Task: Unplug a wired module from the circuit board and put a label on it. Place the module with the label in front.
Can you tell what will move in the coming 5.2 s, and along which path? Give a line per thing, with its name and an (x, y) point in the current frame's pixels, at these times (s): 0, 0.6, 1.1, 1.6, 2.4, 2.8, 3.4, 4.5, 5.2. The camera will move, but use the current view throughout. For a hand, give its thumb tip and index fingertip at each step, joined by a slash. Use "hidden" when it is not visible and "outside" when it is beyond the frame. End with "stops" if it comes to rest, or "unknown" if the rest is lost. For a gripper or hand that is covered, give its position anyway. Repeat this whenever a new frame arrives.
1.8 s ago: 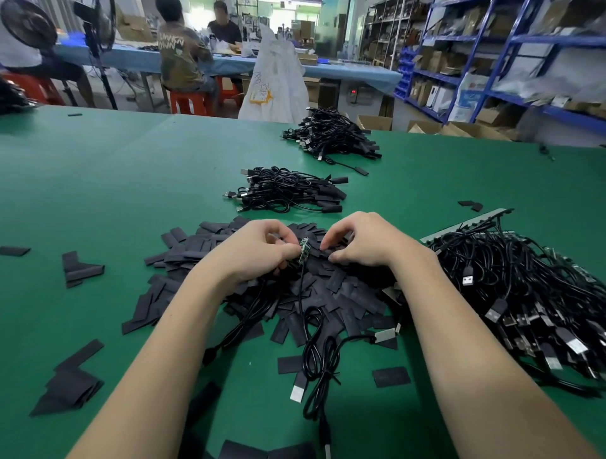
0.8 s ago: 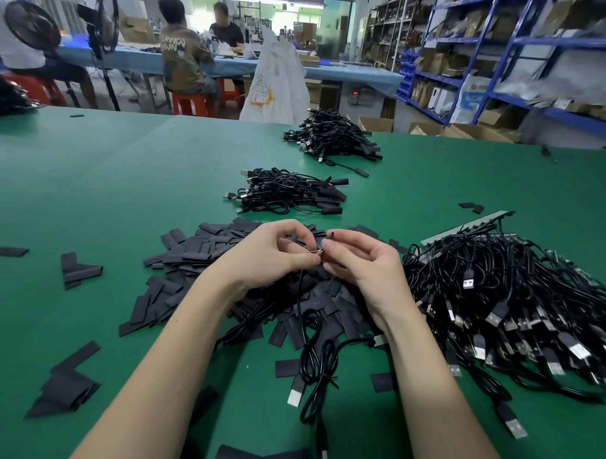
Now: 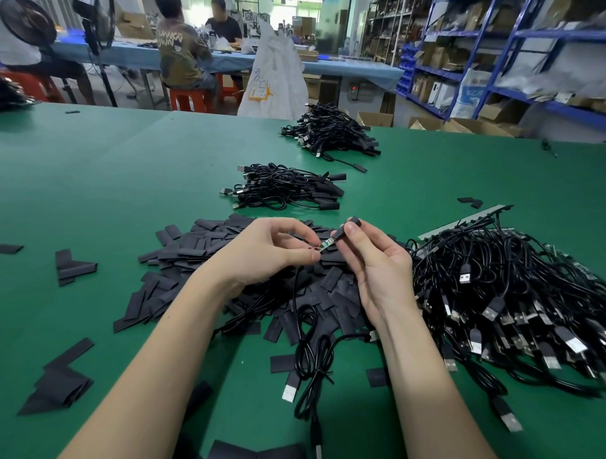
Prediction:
black USB cable with small circuit module: (259, 304) (261, 305) (266, 303) (268, 301) (270, 301) (272, 300) (272, 300) (286, 295) (284, 297)
flat black sleeve label: (346, 228) (344, 228) (334, 236) (333, 235) (339, 233) (337, 233) (340, 234) (336, 231) (335, 237)
right hand: (346, 228)/(348, 222) (344, 229)/(344, 222) (341, 233)/(342, 229) (341, 231)/(339, 228) (335, 238)/(336, 234) (334, 238)/(333, 234) (337, 239)/(336, 233) (335, 230)/(341, 217) (337, 230)/(344, 218)

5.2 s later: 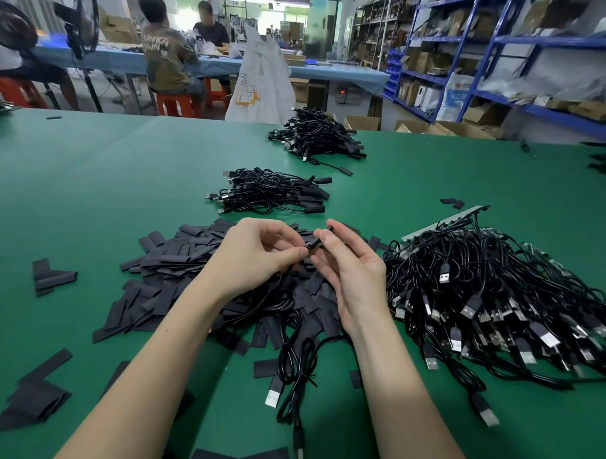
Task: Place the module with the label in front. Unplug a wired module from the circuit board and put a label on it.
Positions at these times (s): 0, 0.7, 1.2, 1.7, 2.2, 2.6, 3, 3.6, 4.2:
black USB cable with small circuit module: (268, 302) (238, 164) hidden hidden hidden hidden hidden hidden hidden
black USB cable with small circuit module: (290, 335) (290, 335) (290, 335) (290, 335) (272, 303) (266, 309) (276, 313) (282, 317) (288, 322)
flat black sleeve label: hidden hidden hidden hidden hidden hidden (322, 254) (329, 236) (342, 222)
left hand: (307, 251)/(304, 250) (296, 140)/(296, 142) (295, 180)/(294, 168) (292, 245)/(280, 244) (266, 217)/(266, 220) (277, 231)/(280, 234) (294, 241)/(298, 236) (305, 248)/(306, 243) (317, 251)/(319, 249)
right hand: (320, 234)/(326, 222) (349, 224)/(345, 217) (341, 223)/(331, 222) (333, 227)/(324, 225) (331, 249)/(322, 246) (321, 270)/(318, 258) (320, 265)/(318, 251) (324, 246)/(330, 233) (342, 225)/(347, 216)

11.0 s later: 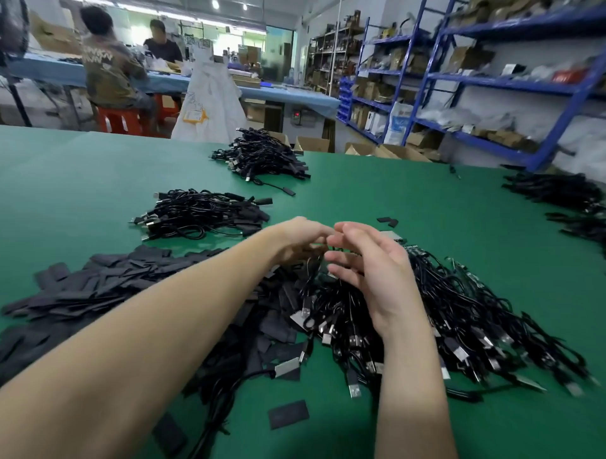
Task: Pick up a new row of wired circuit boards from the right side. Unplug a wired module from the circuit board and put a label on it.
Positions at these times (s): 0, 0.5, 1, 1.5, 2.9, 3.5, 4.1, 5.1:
row of circuit boards with black cables: (327, 260) (349, 226) (353, 203) (261, 130) (157, 165) (148, 276) (164, 295) (92, 290)
left hand: (333, 232)/(341, 239) (320, 207)/(324, 203) (324, 168)/(335, 166) (244, 68)/(253, 72) (101, 133)/(120, 149) (112, 235)/(114, 252) (179, 198)/(182, 240) (219, 259)/(218, 250)
right hand: (345, 229)/(334, 228) (387, 234)/(384, 229) (386, 219)/(386, 220) (344, 195)/(351, 186) (182, 144)/(185, 155) (192, 244)/(195, 246) (184, 250)/(185, 250) (233, 238)/(232, 240)

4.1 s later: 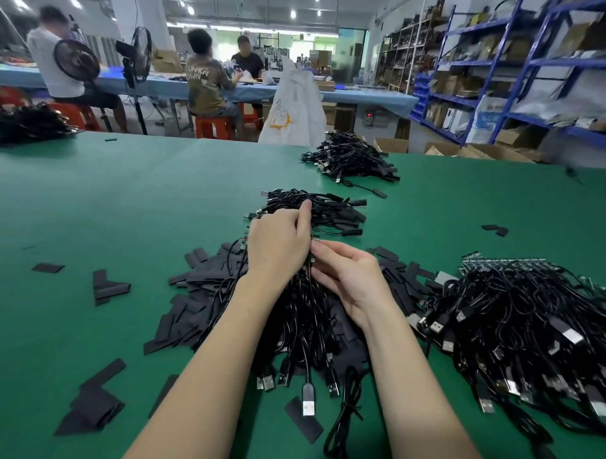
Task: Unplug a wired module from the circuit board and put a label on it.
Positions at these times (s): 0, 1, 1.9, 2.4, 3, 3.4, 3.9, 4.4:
row of circuit boards with black cables: (301, 284) (255, 274) stops
flat black sleeve label: hidden hidden hidden (348, 250) (352, 251) (353, 251) (358, 250) (362, 254)
left hand: (309, 198)/(305, 236) (341, 256)/(339, 247) (329, 251)/(324, 243) (343, 252)/(338, 242) (346, 250)/(343, 240) (350, 248)/(345, 240) (346, 247)/(338, 236) (349, 251)/(344, 244)
right hand: (309, 245)/(309, 245) (355, 237)/(352, 239) (345, 302)/(352, 303) (344, 255)/(348, 252) (349, 264)/(346, 248) (343, 265)/(348, 249) (350, 263)/(354, 251) (346, 263)/(353, 257)

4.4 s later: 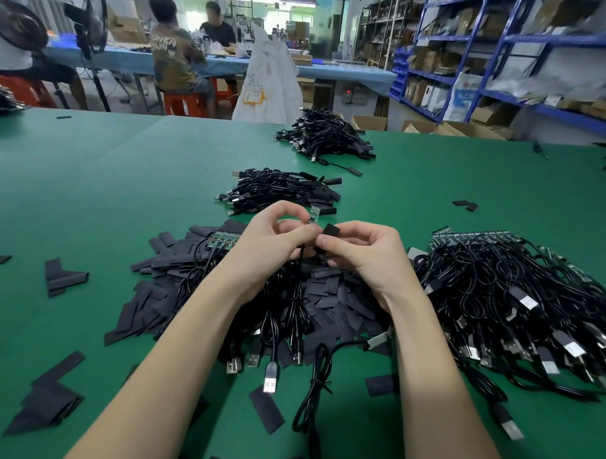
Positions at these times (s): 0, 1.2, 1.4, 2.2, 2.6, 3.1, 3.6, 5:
flat black sleeve label: (329, 232) (320, 236) (317, 233) (317, 224) (318, 227) (320, 227) (320, 228) (319, 240)
left hand: (317, 229)/(311, 222) (318, 233)/(304, 222) (316, 231)/(303, 220) (321, 228)/(304, 217) (323, 232)/(318, 218) (327, 231)/(320, 216) (323, 231)/(320, 218) (324, 243)/(323, 232)
right hand: (314, 241)/(320, 235) (313, 247)/(316, 239) (310, 243)/(316, 240) (309, 238)/(320, 214) (312, 239)/(321, 217) (311, 237)/(322, 222) (310, 238)/(319, 219) (317, 257)/(324, 246)

